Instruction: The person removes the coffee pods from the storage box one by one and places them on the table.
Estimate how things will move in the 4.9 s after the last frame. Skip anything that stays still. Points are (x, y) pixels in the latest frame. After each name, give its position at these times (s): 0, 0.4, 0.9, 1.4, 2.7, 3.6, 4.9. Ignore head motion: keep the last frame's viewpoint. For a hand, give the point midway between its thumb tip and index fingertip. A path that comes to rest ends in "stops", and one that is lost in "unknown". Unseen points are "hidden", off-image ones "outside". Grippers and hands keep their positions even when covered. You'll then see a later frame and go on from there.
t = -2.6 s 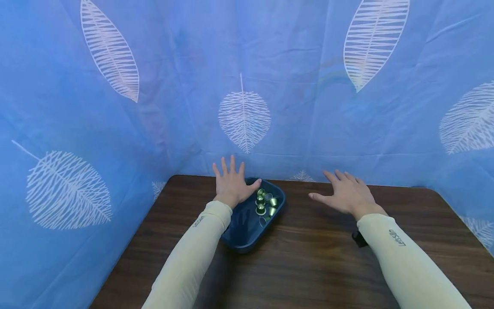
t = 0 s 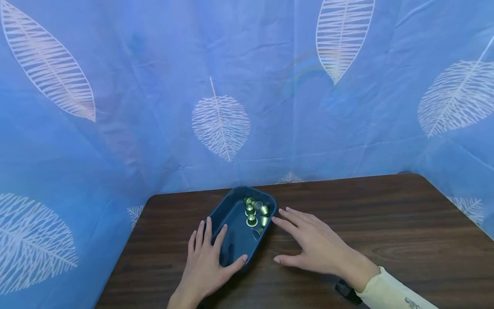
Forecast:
right hand: (279, 237) (273, 225) (259, 221) (248, 224) (252, 222) (258, 229) (255, 231)

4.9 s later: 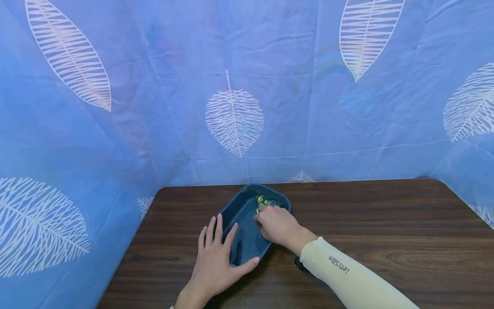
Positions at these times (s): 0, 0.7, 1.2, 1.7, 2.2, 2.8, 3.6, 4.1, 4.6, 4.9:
dark coffee pod with silver lid: hidden (259, 228) (259, 226) (259, 225) (259, 226) (259, 225) (258, 228) (257, 227) (258, 224) (278, 209)
right hand: (265, 229) (261, 228) (260, 226) (261, 228) (261, 227) (262, 227) (260, 230) (259, 229) (260, 225) (279, 213)

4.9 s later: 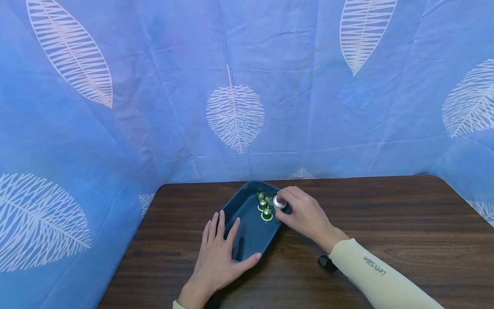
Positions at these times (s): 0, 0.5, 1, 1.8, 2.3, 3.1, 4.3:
dark coffee pod with silver lid: (280, 203) (321, 213) (334, 212) (348, 219) (358, 219) (367, 223) (368, 223)
right hand: (282, 207) (321, 215) (334, 215) (349, 219) (360, 221) (368, 225) (369, 226)

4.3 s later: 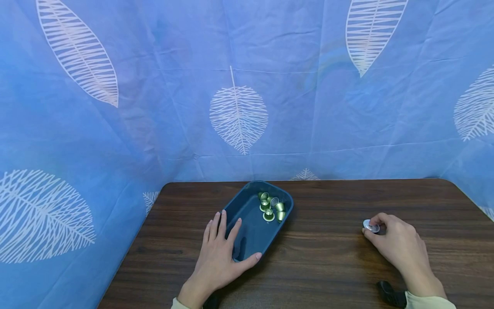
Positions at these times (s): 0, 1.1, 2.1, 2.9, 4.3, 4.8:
right hand: (373, 230) (333, 222) (289, 222) (280, 224) (277, 221) (281, 220)

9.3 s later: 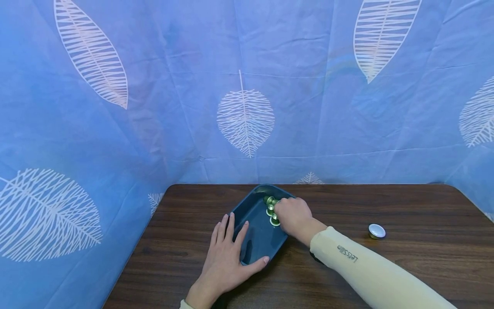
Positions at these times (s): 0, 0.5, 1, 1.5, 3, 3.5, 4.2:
green coffee pod with silver lid: hidden hidden (284, 209) (296, 200) (317, 213) (321, 222) (330, 224)
right hand: (288, 219) (289, 218) (292, 210) (302, 204) (323, 219) (328, 227) (337, 231)

